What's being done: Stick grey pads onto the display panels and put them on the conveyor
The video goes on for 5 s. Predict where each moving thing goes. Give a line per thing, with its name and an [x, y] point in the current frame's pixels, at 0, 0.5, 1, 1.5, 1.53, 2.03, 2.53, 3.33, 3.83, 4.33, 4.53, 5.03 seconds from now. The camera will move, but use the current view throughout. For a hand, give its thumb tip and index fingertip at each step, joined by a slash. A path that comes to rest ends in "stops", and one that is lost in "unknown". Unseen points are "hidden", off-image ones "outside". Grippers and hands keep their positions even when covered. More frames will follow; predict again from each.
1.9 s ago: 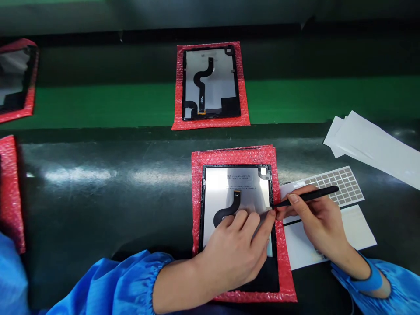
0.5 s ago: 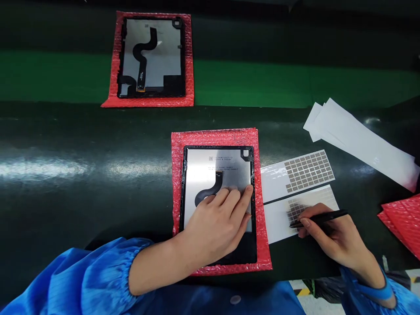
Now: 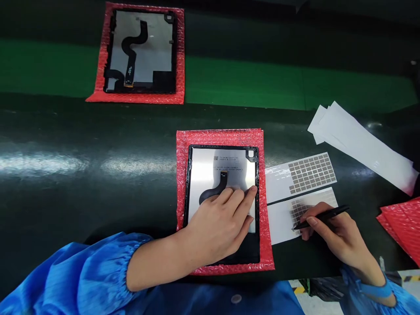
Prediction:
black tweezers: [322, 217] [301, 190] [217, 171] [218, 171] [218, 171] [218, 171] [219, 171] [286, 169] [327, 168] [321, 173] [320, 173] [327, 168]
display panel with flex cable: [222, 205] [222, 205] [222, 205] [222, 205] [222, 205] [222, 205] [222, 205] [222, 205] [224, 164] [234, 52] [146, 46] [146, 46]
red bubble wrap sleeve: [224, 203] [224, 203] [224, 203] [224, 203] [224, 203] [224, 203] [224, 203] [224, 203] [222, 159] [234, 55] [144, 50] [144, 50]
small grey pad: hidden [259, 208] [188, 188] [188, 186] [188, 186] hidden hidden hidden hidden hidden hidden hidden
left hand: [249, 216]/[254, 189] [242, 246]/[244, 211] [225, 235]/[227, 205] [227, 235]/[219, 216] [227, 235]/[218, 217] [228, 250]/[218, 215] [226, 252]/[219, 213] [177, 204]/[170, 215] [205, 130]/[197, 112] [239, 66]/[231, 41] [230, 117]/[228, 94] [247, 228]/[252, 207]
right hand: [308, 217]/[305, 225] [288, 188]/[286, 199] [197, 171]/[207, 179] [198, 172]/[204, 179] stops

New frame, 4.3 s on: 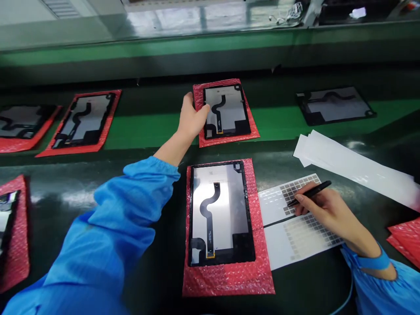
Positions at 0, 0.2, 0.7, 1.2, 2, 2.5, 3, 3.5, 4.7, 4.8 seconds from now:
black tweezers: [310, 193] [310, 193] [308, 189] [267, 183] [267, 182] [293, 182] [329, 252] [329, 251] [219, 188] [212, 184]
display panel with flex cable: [225, 111] [171, 123] stops
red bubble wrap sleeve: [225, 113] [169, 125] stops
small grey pad: hidden hidden [284, 206] [243, 196] [243, 195] hidden hidden hidden hidden hidden
left hand: [231, 117]/[224, 103] [225, 154]/[224, 137] [243, 247]/[246, 227] [249, 238]/[247, 207] [251, 236]/[248, 201] [248, 234]/[244, 196] [286, 308]/[291, 263] [284, 308]/[287, 264] [241, 263]/[230, 213] [238, 260]/[228, 211]
right hand: [294, 195]/[296, 201] [294, 196]/[296, 202] [293, 186]/[294, 197] [252, 179]/[259, 186] [254, 181]/[257, 187] [284, 185]/[280, 186] [311, 252]/[309, 253] [312, 253]/[310, 252] [204, 186]/[216, 192] [198, 184]/[208, 191]

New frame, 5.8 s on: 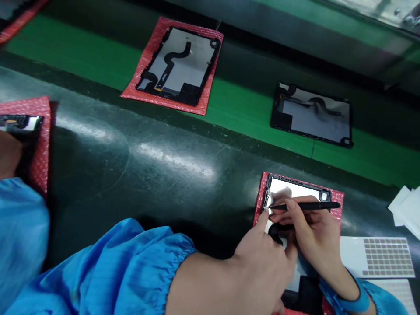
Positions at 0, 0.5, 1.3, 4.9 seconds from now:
black tweezers: [305, 206] [316, 207] [389, 232] outside
display panel with flex cable: [312, 115] [312, 115] [312, 115] [290, 168]
left hand: [276, 289]/[280, 244] [288, 309]/[281, 246] [280, 214]/[262, 211] [267, 146]/[215, 125]
right hand: [286, 199]/[283, 205] [303, 201]/[295, 204] [385, 224]/[356, 215] outside/[282, 288]

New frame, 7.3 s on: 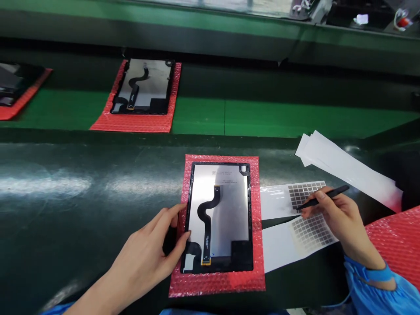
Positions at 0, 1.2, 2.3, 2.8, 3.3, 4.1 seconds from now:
black tweezers: [323, 198] [274, 189] [328, 219] [327, 218] [324, 217] [263, 201]
small grey pad: [295, 211] [247, 202] [247, 198] [247, 198] [247, 198] hidden
left hand: [185, 229]/[188, 210] [250, 238]/[249, 207] [283, 276]/[281, 229] [291, 302]/[287, 246] [288, 302]/[288, 246] [238, 282]/[237, 231]
right hand: [314, 190]/[309, 201] [262, 185]/[261, 193] [316, 219]/[310, 219] [313, 218]/[308, 219] [311, 216]/[306, 220] [244, 193]/[249, 204]

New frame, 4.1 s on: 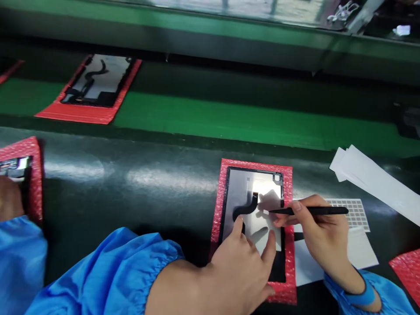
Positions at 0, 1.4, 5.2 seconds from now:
black tweezers: [310, 211] [256, 194] outside
display panel with flex cable: [409, 120] hidden [187, 161]
red bubble wrap sleeve: [408, 271] hidden outside
left hand: [270, 287]/[269, 235] [248, 256]/[249, 240] [189, 200]/[188, 193]
right hand: [291, 201]/[291, 211] [241, 187]/[244, 197] outside

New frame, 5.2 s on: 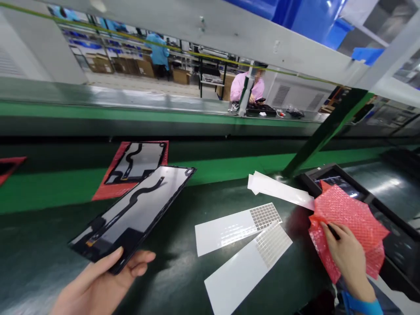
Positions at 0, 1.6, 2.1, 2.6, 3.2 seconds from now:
black tweezers: [333, 232] [272, 201] [269, 197] [269, 197] [237, 211]
display panel with flex cable: [135, 214] [190, 254] stops
red bubble wrap sleeve: [346, 226] [196, 261] [195, 263] [195, 258] [195, 258]
left hand: [135, 245]/[134, 241] outside/[241, 307] outside/[245, 282] [232, 285]/[233, 269] [221, 268]/[219, 249]
right hand: [325, 225]/[324, 228] [264, 201]/[264, 205] [263, 199]/[263, 202] [262, 195]/[265, 202] [231, 207]/[234, 213]

